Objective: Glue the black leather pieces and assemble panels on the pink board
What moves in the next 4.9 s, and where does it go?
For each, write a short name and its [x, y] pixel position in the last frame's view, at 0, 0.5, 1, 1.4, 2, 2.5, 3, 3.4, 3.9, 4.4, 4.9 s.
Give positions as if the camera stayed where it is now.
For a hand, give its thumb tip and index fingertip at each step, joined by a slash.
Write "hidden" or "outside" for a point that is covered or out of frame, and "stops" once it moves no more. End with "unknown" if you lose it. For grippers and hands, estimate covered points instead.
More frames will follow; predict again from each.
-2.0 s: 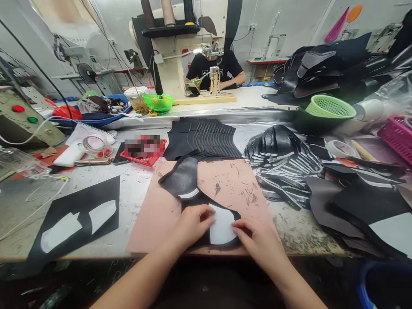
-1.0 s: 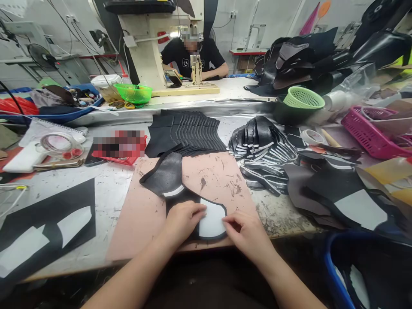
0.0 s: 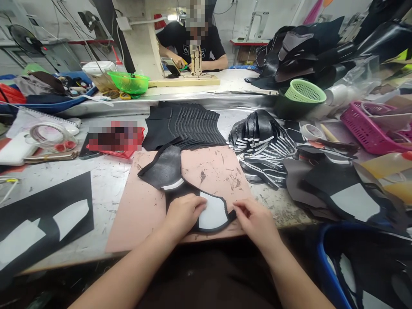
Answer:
black adhesive leather strip: hidden hidden hidden hidden hidden hidden hidden [206, 243] [204, 259] [203, 261] [212, 252]
left hand: [203, 204]/[205, 203] [204, 207]/[204, 207] [210, 225]/[201, 214] [204, 225]/[205, 205] [206, 229]/[204, 206] [189, 222]/[193, 209] [186, 237]/[186, 224] [208, 242]/[205, 244] [204, 259]/[205, 259] [200, 261]/[206, 261] [175, 242]/[175, 237]
right hand: [237, 207]/[232, 209] [219, 220]/[209, 218] [218, 228]/[214, 225] [226, 244]/[215, 231] [216, 247]/[210, 232] [257, 197]/[252, 196] [244, 167]/[243, 168] [212, 244]/[206, 239] [209, 260]/[205, 261] [210, 263]/[204, 267] [270, 243]/[274, 262]

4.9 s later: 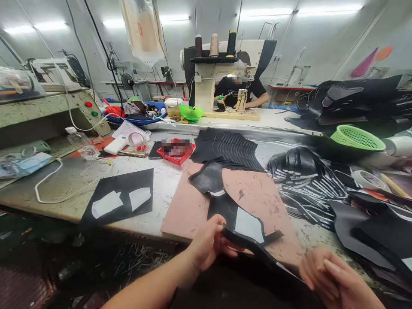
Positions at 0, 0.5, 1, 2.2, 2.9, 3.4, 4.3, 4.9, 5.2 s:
black adhesive leather strip: [256, 249] [267, 247] [228, 233] [218, 236] [219, 235] [222, 233] [238, 235] [246, 238] [249, 240]
right hand: [318, 258]/[322, 282] [269, 243]/[264, 238] [244, 231]/[238, 232] [226, 233]/[229, 239] [225, 231]/[227, 237] [230, 234]/[226, 231] [250, 236]/[256, 249] [257, 242]/[263, 251] [260, 242]/[266, 250]

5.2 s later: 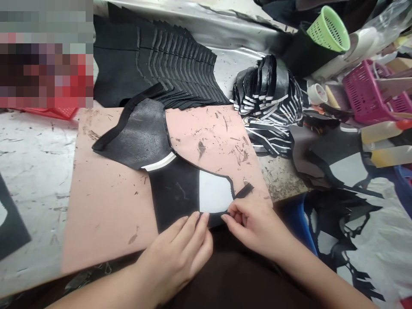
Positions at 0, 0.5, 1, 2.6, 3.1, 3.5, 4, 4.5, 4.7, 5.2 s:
black leather panel with white stripe: [165, 170] [165, 170] [165, 170] [176, 271] [172, 250] [150, 282] outside outside outside [165, 282]
white curved reinforcement patch: [2, 213] [2, 213] [2, 213] [2, 213] outside outside outside outside hidden [137, 252]
black rectangular sheet: [10, 223] [10, 223] [10, 223] [10, 223] outside outside outside outside outside outside
left hand: [201, 252]/[210, 234] [208, 255]/[217, 234] [214, 246]/[218, 233] [88, 282]/[76, 253] outside outside outside outside unknown
right hand: [227, 215]/[235, 225] [230, 205]/[240, 214] [237, 221]/[226, 207] [195, 270]/[176, 266] [195, 240]/[188, 222] unknown

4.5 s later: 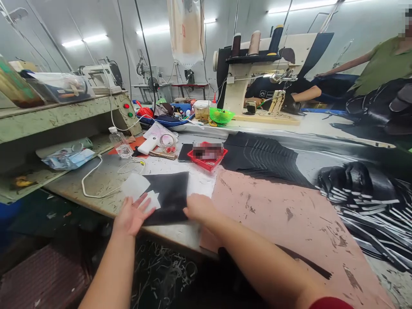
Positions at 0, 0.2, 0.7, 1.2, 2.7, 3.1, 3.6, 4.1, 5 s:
black leather panel with white stripe: [248, 275] [251, 282] [257, 297] outside [297, 281] [298, 282] [295, 275] [302, 270] [282, 270]
white curved reinforcement patch: [135, 185] [130, 194] [252, 250] [285, 274] [320, 255] [323, 258] outside [365, 292] [322, 234]
left hand: [137, 197]/[141, 195] [136, 201]/[135, 198] [240, 286]/[243, 251] [258, 308]/[262, 268] [289, 243]/[283, 235] [290, 253]/[287, 240] [281, 246]/[280, 226] [300, 226]/[310, 218] [292, 232]/[292, 228]
right hand: [185, 208]/[186, 207] [201, 228]/[204, 227] [288, 307]/[282, 295] [332, 306]/outside [322, 259]/[320, 256] [367, 260]/[366, 264] outside unknown

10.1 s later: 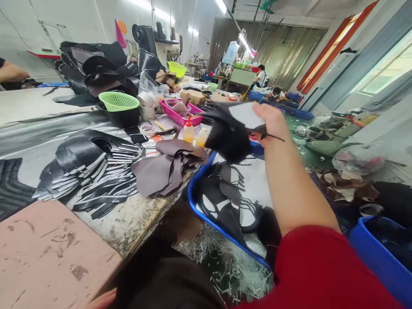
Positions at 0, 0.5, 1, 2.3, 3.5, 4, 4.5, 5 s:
stack of black panels with white patches: [235, 127] [222, 198] [222, 198] hidden hidden hidden hidden hidden
black leather panel with white stripe: hidden hidden [292, 202] outside outside stops
right hand: [251, 105]/[254, 111] [229, 205]/[228, 201] [280, 171]/[281, 181] unknown

